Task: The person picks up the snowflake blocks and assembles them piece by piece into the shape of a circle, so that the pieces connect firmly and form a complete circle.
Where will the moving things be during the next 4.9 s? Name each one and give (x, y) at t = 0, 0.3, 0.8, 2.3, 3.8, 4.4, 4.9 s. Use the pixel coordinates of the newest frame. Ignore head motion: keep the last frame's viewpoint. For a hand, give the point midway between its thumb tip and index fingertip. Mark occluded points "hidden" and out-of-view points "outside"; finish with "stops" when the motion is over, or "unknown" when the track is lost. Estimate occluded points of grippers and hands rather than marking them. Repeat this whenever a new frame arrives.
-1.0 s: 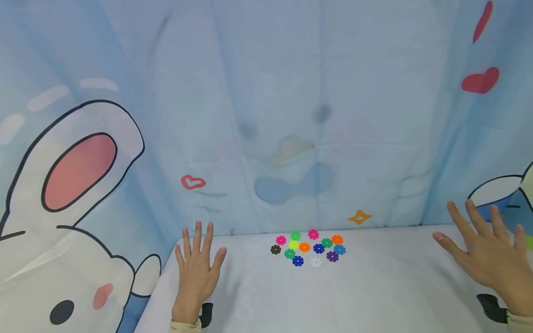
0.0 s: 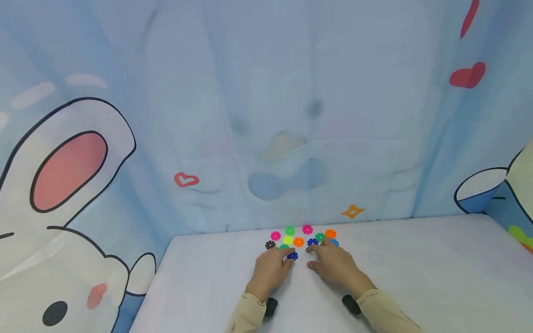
dark blue snowflake block: (293, 256) (293, 260) (297, 263) (299, 235) (289, 230) (295, 233) (290, 230)
white snowflake block: (313, 259) (314, 260) (316, 262) (311, 233) (300, 227) (307, 230) (301, 228)
purple snowflake block: (326, 250) (326, 250) (326, 250) (326, 250) (326, 250) (326, 252) (321, 229)
left hand: (307, 252) (307, 258) (310, 262) (313, 234) (305, 231) (311, 234) (306, 231)
right hand: (322, 256) (324, 260) (326, 263) (323, 226) (338, 252) (339, 250) (336, 228)

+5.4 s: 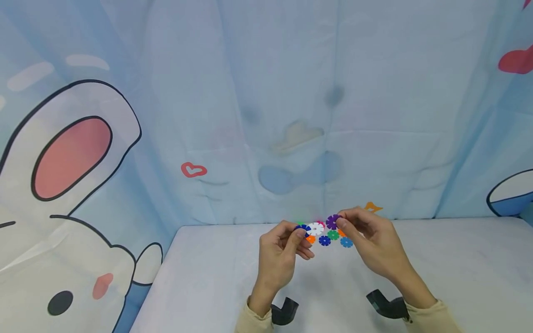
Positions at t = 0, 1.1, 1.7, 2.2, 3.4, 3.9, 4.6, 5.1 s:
dark blue snowflake block: (303, 231) (306, 238) (319, 260) (314, 250) (317, 260) (320, 263) (326, 270) (331, 267)
white snowflake block: (316, 228) (315, 234) (319, 247) (310, 238) (314, 247) (318, 251) (323, 257) (325, 254)
purple snowflake block: (333, 222) (326, 225) (319, 234) (306, 227) (312, 233) (317, 237) (323, 243) (321, 241)
light blue snowflake block: (346, 242) (346, 242) (346, 242) (346, 242) (336, 221) (327, 227) (324, 235) (319, 231)
left hand: (320, 230) (323, 227) (334, 236) (323, 228) (327, 232) (332, 235) (338, 238) (333, 238)
right hand: (349, 220) (343, 224) (339, 227) (359, 236) (350, 219) (344, 221) (342, 229) (335, 223)

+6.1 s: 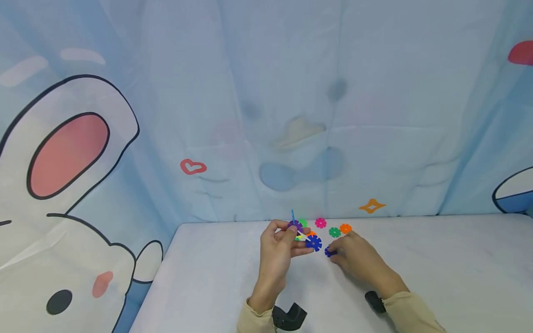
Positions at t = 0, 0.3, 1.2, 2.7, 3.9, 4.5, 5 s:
dark blue snowflake block: (313, 243) (318, 246) (331, 264) (326, 265) (330, 264) (335, 255) (339, 259)
white snowflake block: (303, 236) (308, 238) (324, 254) (322, 256) (319, 257) (324, 252) (327, 255)
purple snowflake block: (295, 228) (299, 229) (319, 241) (322, 244) (308, 250) (311, 248) (314, 250)
light blue snowflake block: (293, 216) (297, 218) (322, 230) (328, 235) (305, 238) stops
dark blue snowflake block: (330, 252) (331, 259) (335, 218) (335, 222) (305, 226) stops
green snowflake block: (335, 232) (335, 232) (335, 232) (335, 232) (335, 232) (339, 241) (343, 247)
left hand: (309, 226) (313, 227) (333, 236) (337, 240) (317, 229) stops
right hand: (342, 255) (343, 254) (349, 214) (352, 221) (347, 229) (350, 247) (350, 248)

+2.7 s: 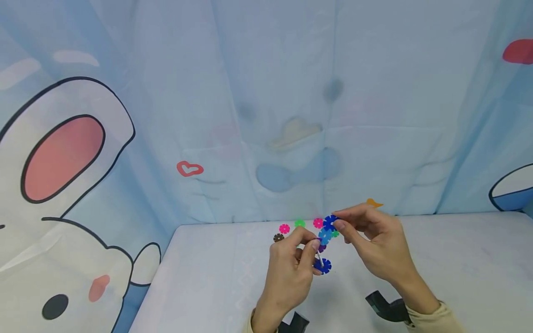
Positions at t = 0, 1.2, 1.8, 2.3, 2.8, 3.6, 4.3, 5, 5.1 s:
dark blue snowflake block: (323, 265) (328, 264) (333, 256) (337, 259) (338, 260) (346, 276) (346, 288) stops
white snowflake block: (320, 257) (316, 258) (322, 253) (324, 256) (326, 256) (333, 269) (332, 280) stops
purple snowflake block: (320, 245) (305, 250) (309, 248) (312, 251) (313, 251) (320, 262) (320, 269) stops
light blue snowflake block: (325, 236) (303, 238) (303, 238) (306, 239) (308, 240) (316, 248) (317, 256) stops
dark blue snowflake block: (331, 223) (301, 227) (299, 227) (302, 228) (303, 228) (314, 236) (316, 243) stops
green snowflake block: (335, 233) (335, 233) (338, 241) (341, 248) (347, 250) (330, 225) (325, 232) stops
left hand: (334, 241) (315, 230) (315, 229) (318, 231) (320, 230) (328, 235) (334, 240) stops
right hand: (349, 221) (345, 229) (348, 247) (349, 248) (355, 251) (344, 221) (341, 228) stops

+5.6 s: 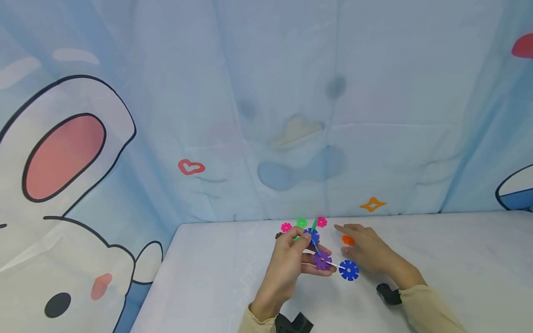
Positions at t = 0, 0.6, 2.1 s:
dark blue snowflake block: (349, 270) (351, 269) (357, 283)
white snowflake block: (336, 265) (338, 265) (345, 277)
purple snowflake block: (323, 261) (325, 260) (331, 270)
light blue snowflake block: (316, 249) (319, 249) (327, 257)
dark blue snowflake block: (311, 237) (313, 237) (325, 243)
green snowflake block: (315, 225) (315, 226) (330, 233)
orange snowflake block: (348, 240) (354, 249) (343, 218)
left hand: (327, 235) (329, 234) (343, 239)
right hand: (349, 235) (356, 250) (355, 217)

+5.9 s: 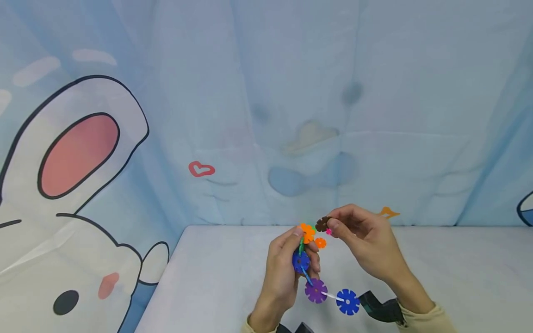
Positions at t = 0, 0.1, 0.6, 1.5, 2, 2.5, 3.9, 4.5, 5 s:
dark blue snowflake block: (347, 302) (347, 304) (348, 314) (320, 301) (308, 270) (318, 272) (329, 292) (329, 300) (326, 293)
white snowflake block: (331, 296) (332, 299) (332, 306) (308, 294) (296, 271) (306, 273) (316, 291) (316, 298) (314, 294)
purple snowflake block: (316, 291) (317, 293) (316, 299) (295, 287) (282, 270) (293, 274) (302, 288) stops
light blue snowflake block: (307, 277) (307, 278) (308, 285) (289, 275) (273, 261) (283, 266) (292, 279) (295, 284) (295, 284)
dark blue snowflake block: (301, 262) (301, 263) (303, 269) (285, 260) (265, 252) (275, 255) (286, 267) (291, 270) (294, 273)
green snowflake block: (301, 246) (302, 248) (303, 253) (285, 246) (263, 240) (271, 244) (283, 253) (290, 257) hidden
orange snowflake block: (306, 233) (307, 235) (309, 240) (291, 233) (264, 228) (272, 232) (288, 240) (295, 245) (297, 248)
brown snowflake block: (323, 224) (321, 225) (318, 231) (300, 227) (271, 217) (276, 220) (294, 231) (302, 236) (302, 239)
green snowflake block: hidden hidden hidden (303, 248) (303, 248) (307, 257) (317, 222) (314, 226) (312, 231)
left hand: (322, 234) (322, 236) (323, 242) (304, 236) (280, 231) (284, 229) (299, 234) (308, 236) (307, 240)
right hand: (342, 220) (340, 222) (337, 228) (323, 223) (321, 253) (324, 264) (332, 217) (332, 220) (332, 228)

